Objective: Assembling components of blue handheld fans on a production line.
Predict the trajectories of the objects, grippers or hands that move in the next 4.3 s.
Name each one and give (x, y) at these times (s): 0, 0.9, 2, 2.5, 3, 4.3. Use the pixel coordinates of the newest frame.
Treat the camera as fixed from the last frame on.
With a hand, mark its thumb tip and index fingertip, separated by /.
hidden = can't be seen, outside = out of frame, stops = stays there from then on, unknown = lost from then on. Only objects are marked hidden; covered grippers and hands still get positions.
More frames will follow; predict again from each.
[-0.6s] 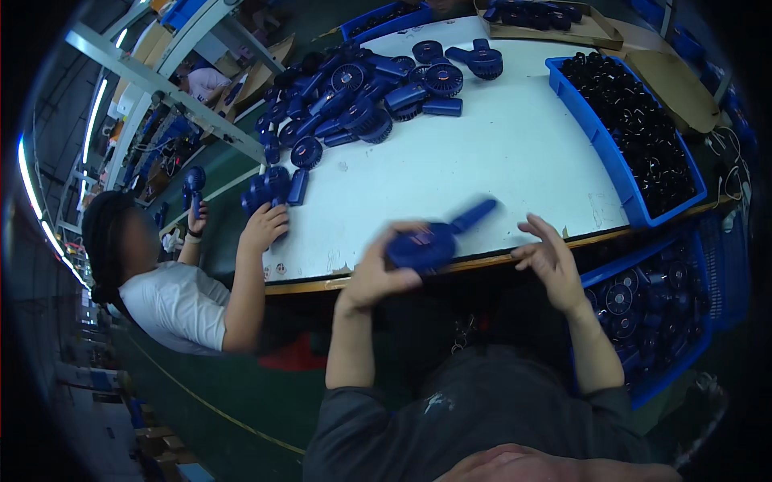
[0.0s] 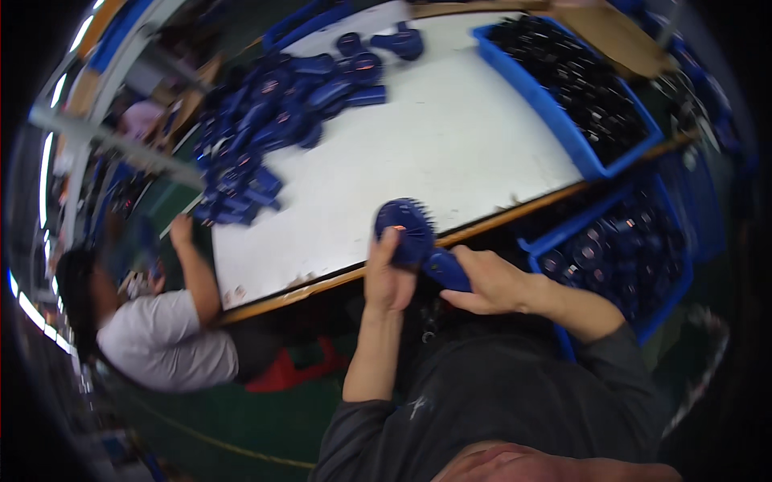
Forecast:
blue handheld fan: (419, 245) (421, 212) (518, 232) (651, 220) (652, 217) hidden
blue handheld fan: (251, 193) (251, 193) (251, 193) (251, 193) (245, 190) (401, 219)
left hand: (391, 227)/(412, 219) (450, 251)/(447, 234) (472, 240)/(491, 228) (396, 217)/(370, 183) (267, 207)/(240, 198) (408, 273)/(373, 238)
right hand: (447, 300)/(451, 267) (567, 70)/(561, 56) (475, 277)/(486, 236) (642, 229)/(652, 225) (601, 223)/(602, 215) (416, 270)/(406, 244)

